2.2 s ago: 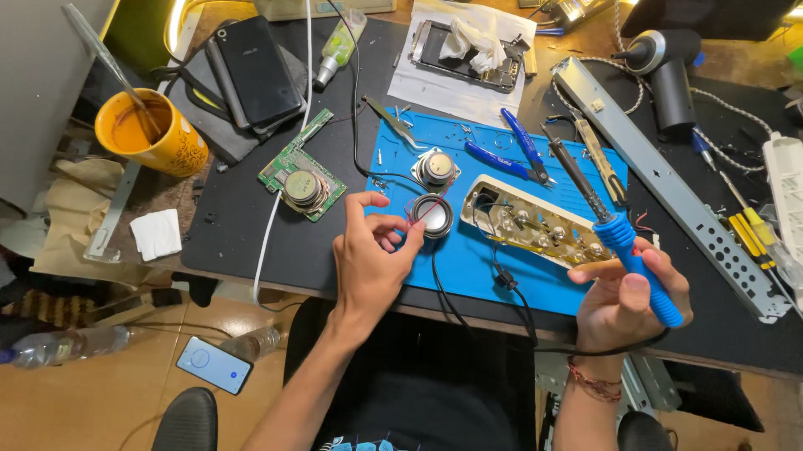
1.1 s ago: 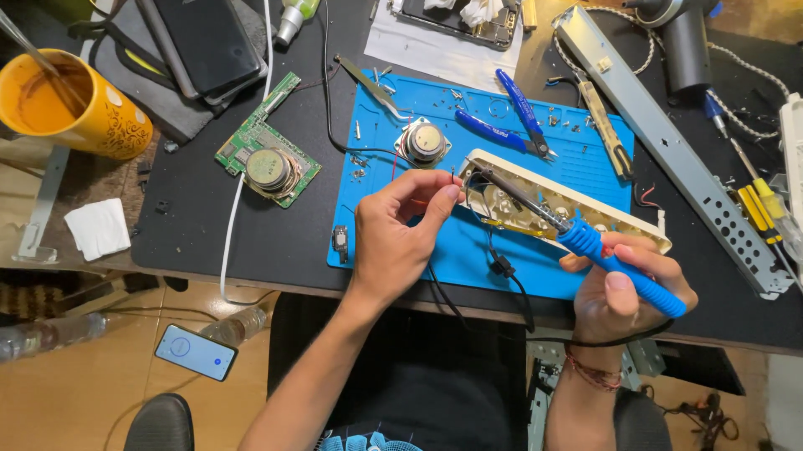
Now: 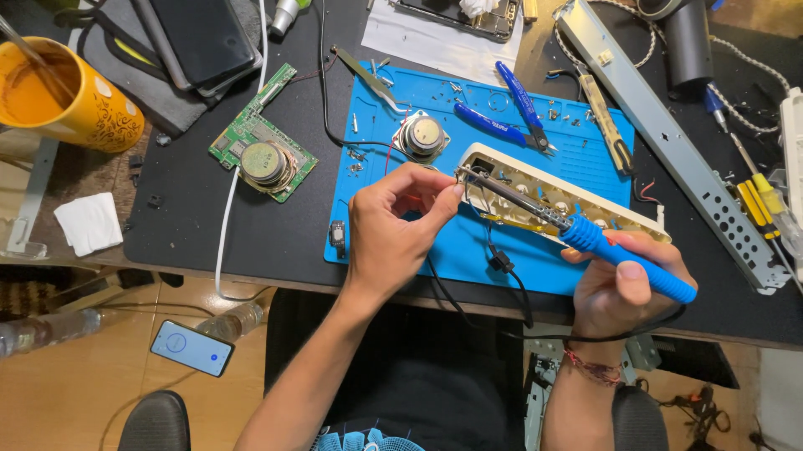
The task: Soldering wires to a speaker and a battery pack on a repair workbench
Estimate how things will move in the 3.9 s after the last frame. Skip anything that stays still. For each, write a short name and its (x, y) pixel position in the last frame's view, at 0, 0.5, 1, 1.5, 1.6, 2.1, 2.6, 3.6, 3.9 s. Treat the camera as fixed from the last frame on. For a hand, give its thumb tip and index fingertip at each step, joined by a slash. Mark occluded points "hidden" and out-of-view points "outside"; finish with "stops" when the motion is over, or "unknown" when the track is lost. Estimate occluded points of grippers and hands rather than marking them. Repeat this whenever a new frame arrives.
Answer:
right hand: (623, 262)/(616, 236) (620, 261)/(613, 240) (614, 264)/(614, 246) (608, 268)/(610, 256) (608, 267)/(610, 255) (602, 268)/(606, 254) (602, 265)/(605, 255) (610, 265)/(608, 247) (614, 266)/(611, 244)

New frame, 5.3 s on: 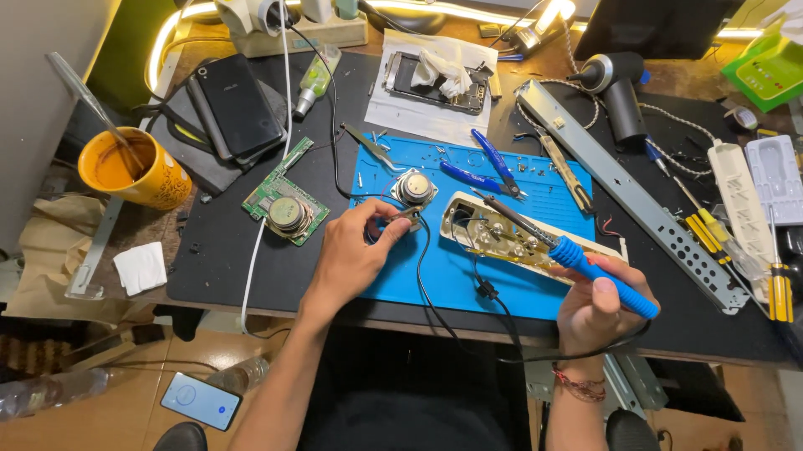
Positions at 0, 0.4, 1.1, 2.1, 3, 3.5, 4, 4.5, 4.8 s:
blue soldering iron: (566, 252) (565, 253) (576, 256) (579, 262) (571, 255) (560, 256) (557, 246) (558, 247) (564, 251)
small round speaker with red and black wires: (388, 227) (410, 223) (413, 210) (407, 215) (402, 206) (420, 186) (425, 187) (433, 189) (440, 186)
left hand: (410, 221)/(400, 220) (402, 212)/(403, 220) (384, 201)/(404, 221) (407, 239)/(413, 190) (402, 223)/(405, 193) (427, 199)/(424, 169) (435, 199)/(428, 171) (436, 210)/(434, 177) (430, 207)/(440, 170)
right hand: (604, 277)/(601, 263) (595, 281)/(594, 261) (610, 285)/(607, 264) (618, 288)/(616, 271) (605, 282)/(602, 263) (594, 283)/(592, 263) (592, 272)/(592, 255) (591, 272)/(591, 254) (597, 281)/(599, 262)

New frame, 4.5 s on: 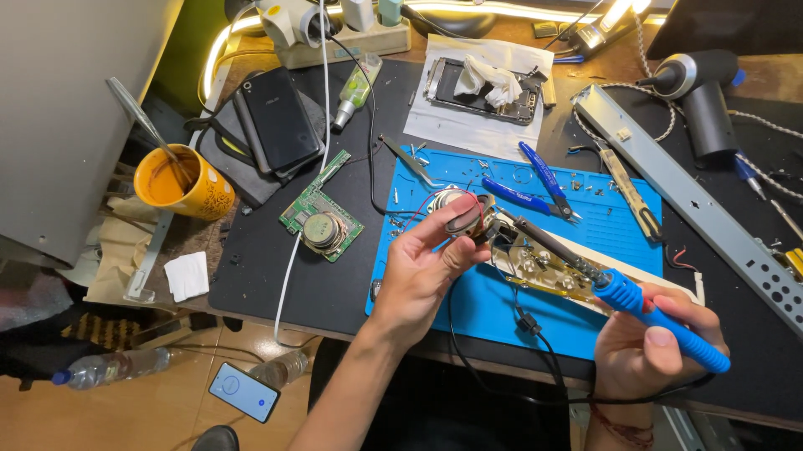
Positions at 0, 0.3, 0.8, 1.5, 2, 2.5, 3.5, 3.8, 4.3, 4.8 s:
blue soldering iron: (615, 289) (621, 294) (614, 296) (611, 294) (607, 293) (597, 293) (586, 291) (589, 291) (584, 291) (582, 292)
left hand: (471, 245)/(472, 204) (462, 247)/(477, 198) (454, 239)/(472, 200) (450, 235)/(465, 191) (445, 234)/(464, 195) (443, 231)/(463, 197) (436, 228)/(452, 195) (437, 227)/(454, 196) stops
right hand: (655, 325)/(656, 302) (663, 335)/(665, 311) (652, 333)/(658, 310) (651, 330)/(655, 310) (645, 329)/(649, 309) (633, 330)/(639, 313) (617, 329)/(639, 318) (621, 329)/(649, 323) (614, 330)/(640, 322) (611, 344)/(634, 321)

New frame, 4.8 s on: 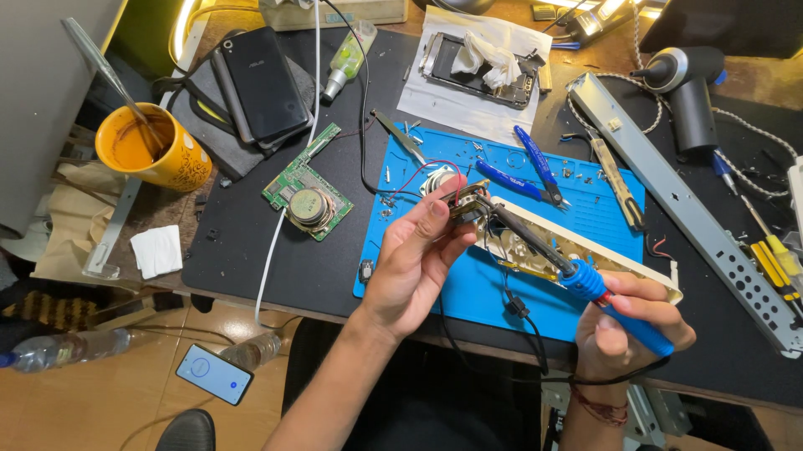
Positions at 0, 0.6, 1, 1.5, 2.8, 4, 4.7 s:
small round speaker with red and black wires: (467, 203) (463, 202) (462, 202) (460, 203) (452, 200) (449, 198) (455, 206)
left hand: (441, 209)/(460, 181) (437, 207)/(456, 180) (435, 208)/(454, 179) (434, 209)/(454, 179) (440, 217)/(443, 171) (443, 228)/(437, 167) (451, 235)/(447, 172)
right hand: (609, 329)/(628, 308) (602, 334)/(623, 309) (603, 341)/(620, 309) (601, 348)/(622, 310) (620, 333)/(633, 311) (620, 333)/(632, 314) (621, 345)/(631, 316)

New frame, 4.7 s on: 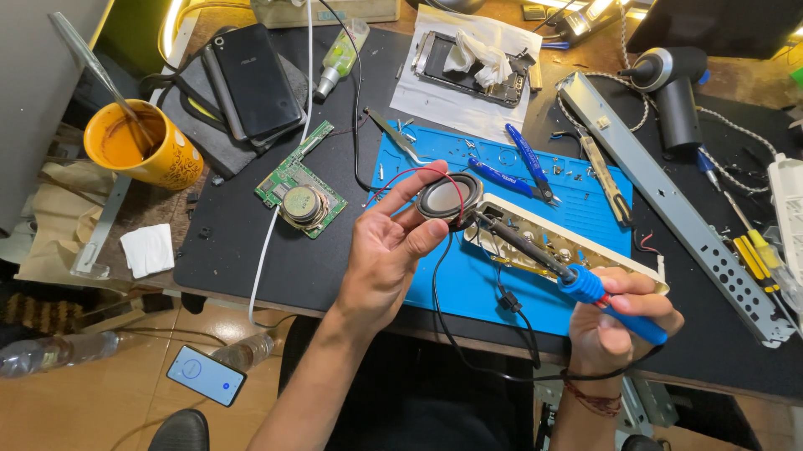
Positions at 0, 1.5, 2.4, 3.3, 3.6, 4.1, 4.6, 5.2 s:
blue soldering iron: (578, 283) (597, 279) (599, 274) (589, 282) (603, 288) (589, 288) (580, 286) (575, 285)
small round speaker with red and black wires: (450, 200) (442, 193) (435, 203) (461, 219) (451, 229) (440, 234) stops
left hand: (447, 229)/(442, 168) (436, 214)/(434, 165) (424, 205)/(441, 181) (436, 216)/(456, 194) (433, 210)/(443, 228) (430, 200)/(447, 237) (430, 201)/(446, 237) (431, 200)/(443, 244)
right hand: (612, 336)/(621, 308) (624, 314)/(636, 300) (634, 312)/(639, 292) (626, 313)/(629, 297) (642, 317)/(642, 298) (632, 317)/(628, 299) (622, 313)/(619, 295) (614, 316)/(616, 295)

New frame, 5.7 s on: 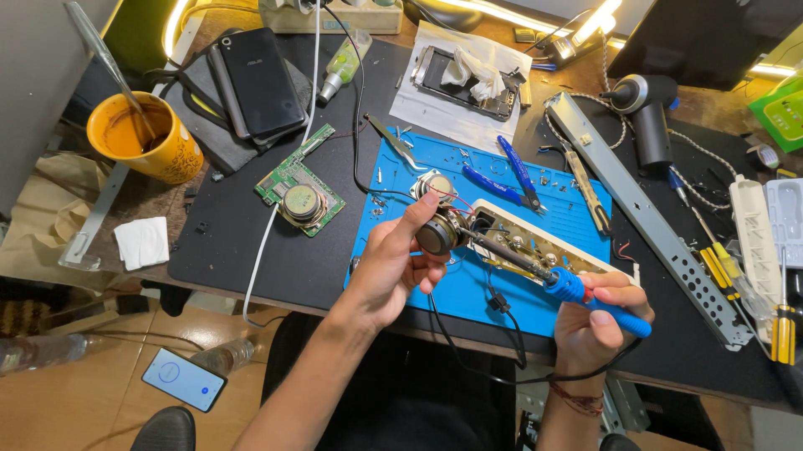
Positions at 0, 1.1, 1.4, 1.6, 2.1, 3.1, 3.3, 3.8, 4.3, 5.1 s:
blue soldering iron: (562, 284) (565, 283) (571, 284) (570, 283) (583, 280) (588, 279) (585, 278) stops
small round speaker with red and black wires: (438, 232) (439, 233) (442, 230) (443, 229) (463, 218) (459, 209) stops
left hand: (434, 197)/(440, 238) (433, 199)/(438, 229) (432, 202)/(435, 229) (433, 202)/(434, 229) (443, 225)/(449, 202) (443, 227)/(442, 189) (447, 230)/(445, 192) (449, 232)/(447, 190) (447, 231)/(445, 188) (450, 234)/(437, 183)
right hand: (595, 312)/(599, 296) (597, 312)/(600, 293) (607, 316)/(606, 294) (604, 311)/(603, 292) (616, 310)/(617, 291) (619, 308)/(617, 291) (617, 307)/(616, 290) (615, 308)/(614, 291) stops

